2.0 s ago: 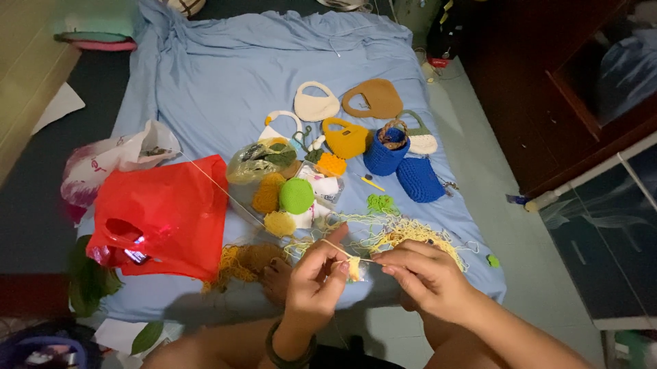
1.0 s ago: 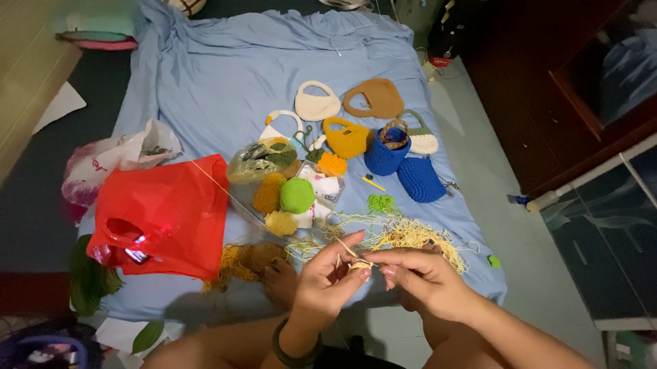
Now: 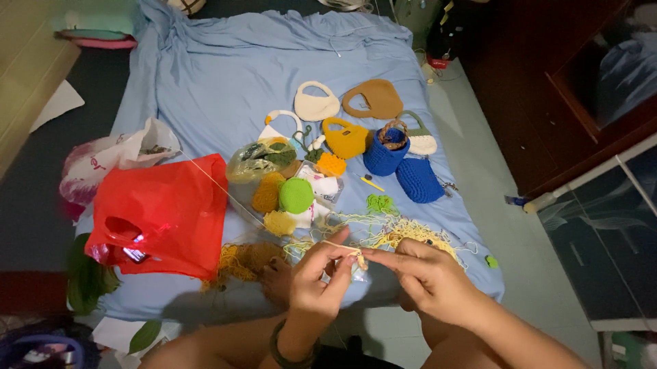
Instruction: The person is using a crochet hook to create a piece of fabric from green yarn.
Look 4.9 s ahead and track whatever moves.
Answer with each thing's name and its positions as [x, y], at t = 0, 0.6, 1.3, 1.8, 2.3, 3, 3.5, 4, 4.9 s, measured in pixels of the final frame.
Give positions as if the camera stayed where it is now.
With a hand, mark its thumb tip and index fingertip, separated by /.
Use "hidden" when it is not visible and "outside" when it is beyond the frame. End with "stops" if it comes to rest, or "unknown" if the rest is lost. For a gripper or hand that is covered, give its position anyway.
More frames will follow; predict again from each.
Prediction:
left hand: [350, 260]/[355, 258] [352, 260]/[352, 257] [363, 259]/[343, 226] [348, 260]/[348, 261] [363, 265]/[356, 233] [360, 259]/[364, 260] [351, 261]/[353, 258] [345, 263]/[345, 265] [352, 263]/[356, 261]
right hand: [402, 264]/[368, 254] [398, 265]/[367, 253] [385, 259]/[373, 251] [404, 264]/[372, 257] [389, 267]/[367, 257] [383, 261]/[373, 247] [389, 264]/[375, 254] [390, 268]/[376, 261] [390, 261]/[369, 250]

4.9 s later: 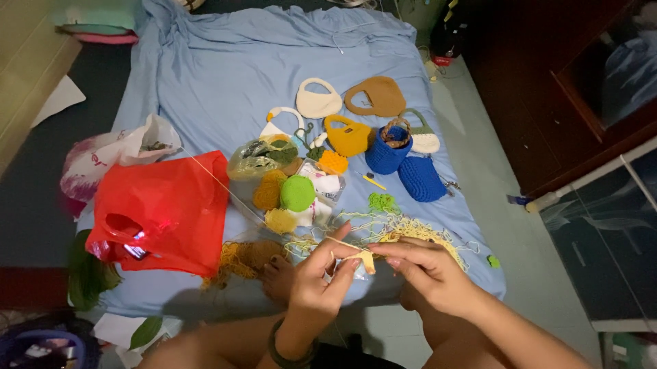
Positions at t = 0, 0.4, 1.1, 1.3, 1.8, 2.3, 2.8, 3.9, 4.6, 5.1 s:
small pale yellow crochet piece: [366, 261] [360, 259] [355, 253] [361, 255] [374, 259] [364, 264] [364, 266] [361, 263] [349, 264] [367, 265]
left hand: [354, 262]/[358, 261] [344, 259]/[357, 260] [355, 259]/[352, 250] [351, 257]/[354, 249] [362, 260]/[361, 250] [349, 260]/[351, 263] [365, 267]/[352, 268] [353, 259]/[351, 264] [343, 261]/[345, 266] [360, 264]/[360, 268]
right hand: [392, 261]/[370, 249] [401, 267]/[369, 255] [400, 265]/[368, 251] [397, 266]/[368, 251] [384, 260]/[372, 251] [410, 261]/[373, 256] [396, 269]/[369, 257] [385, 262]/[376, 247] stops

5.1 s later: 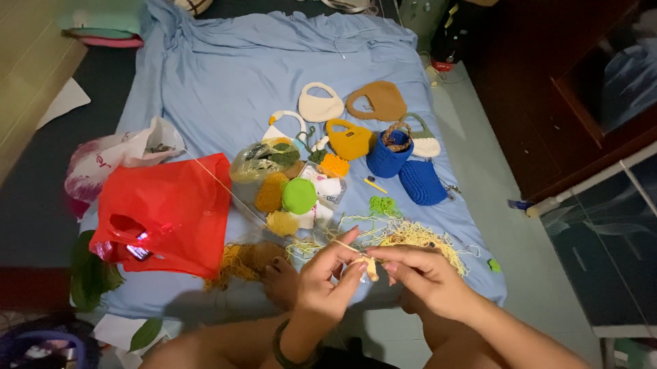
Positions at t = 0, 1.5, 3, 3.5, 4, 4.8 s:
left hand: [362, 265]/[362, 269] [350, 262]/[356, 259] [349, 259]/[353, 256] [363, 261]/[361, 251] [349, 260]/[350, 260] [363, 263]/[356, 276]

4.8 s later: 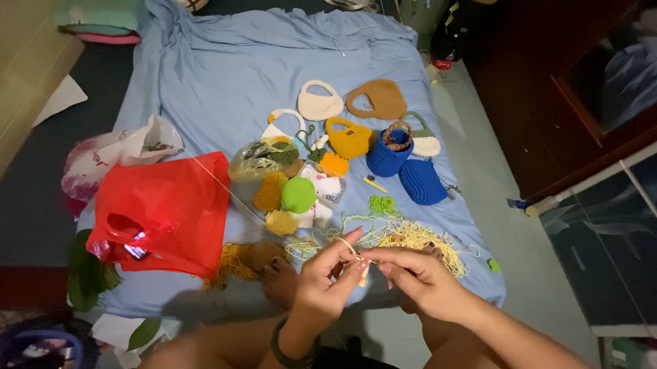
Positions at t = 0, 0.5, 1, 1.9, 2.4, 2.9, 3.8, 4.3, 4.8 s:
small pale yellow crochet piece: [363, 272] [364, 267] [355, 270] [362, 272] [359, 266] [360, 266] [366, 257] [372, 261] [363, 268]
left hand: [363, 264]/[356, 277] [360, 257]/[357, 268] [354, 263]/[351, 265] [358, 265]/[356, 276] [348, 262]/[355, 262] [346, 262]/[353, 261] [351, 255]/[353, 253] [357, 258]/[357, 240] [349, 262]/[354, 264]
right hand: [385, 269]/[363, 255] [382, 264]/[377, 244] [388, 267]/[381, 249] [383, 270]/[362, 256] [398, 268]/[369, 255] [402, 268]/[368, 257] [389, 265]/[369, 251] [393, 262]/[371, 254] [389, 268]/[370, 258]

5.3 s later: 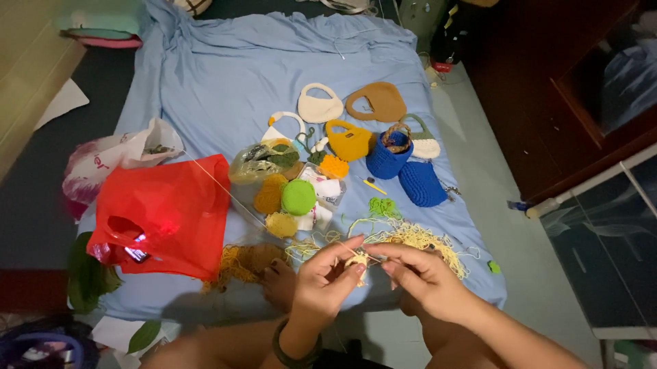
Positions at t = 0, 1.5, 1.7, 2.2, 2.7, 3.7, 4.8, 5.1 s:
small pale yellow crochet piece: [358, 266] [353, 271] [351, 272] [359, 273] [359, 273] [363, 264] [373, 267] [366, 271]
left hand: [362, 266]/[361, 236] [345, 262]/[351, 269] [341, 262]/[345, 267] [349, 264]/[352, 276] [351, 267]/[353, 272] [344, 263]/[357, 252] [356, 263]/[360, 250] [348, 265]/[355, 263]
right hand: [387, 265]/[366, 250] [387, 267]/[374, 256] [388, 268]/[374, 259] [386, 269]/[366, 253] [386, 266]/[365, 251] [404, 268]/[366, 258] [393, 266]/[370, 258] [403, 268]/[372, 261]

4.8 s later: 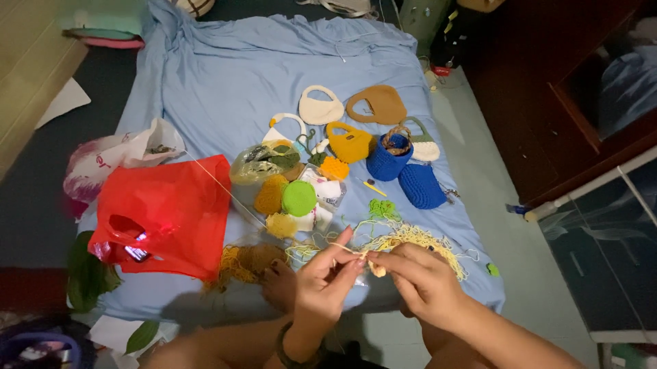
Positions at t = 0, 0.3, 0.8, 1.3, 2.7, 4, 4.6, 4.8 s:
small pale yellow crochet piece: [375, 266] [367, 270] [358, 271] [357, 265] [352, 268] [366, 266] [370, 269] [372, 267]
left hand: [358, 263]/[362, 250] [350, 264]/[357, 263] [360, 266]/[366, 251] [356, 262]/[354, 232] [354, 262]/[351, 231] [350, 262]/[361, 253] stops
right hand: [394, 266]/[372, 257] [405, 268]/[374, 260] [388, 272]/[368, 263] [378, 264]/[361, 255] [387, 267]/[370, 254] [405, 266]/[370, 256] [382, 265]/[369, 256] [387, 266]/[369, 255]

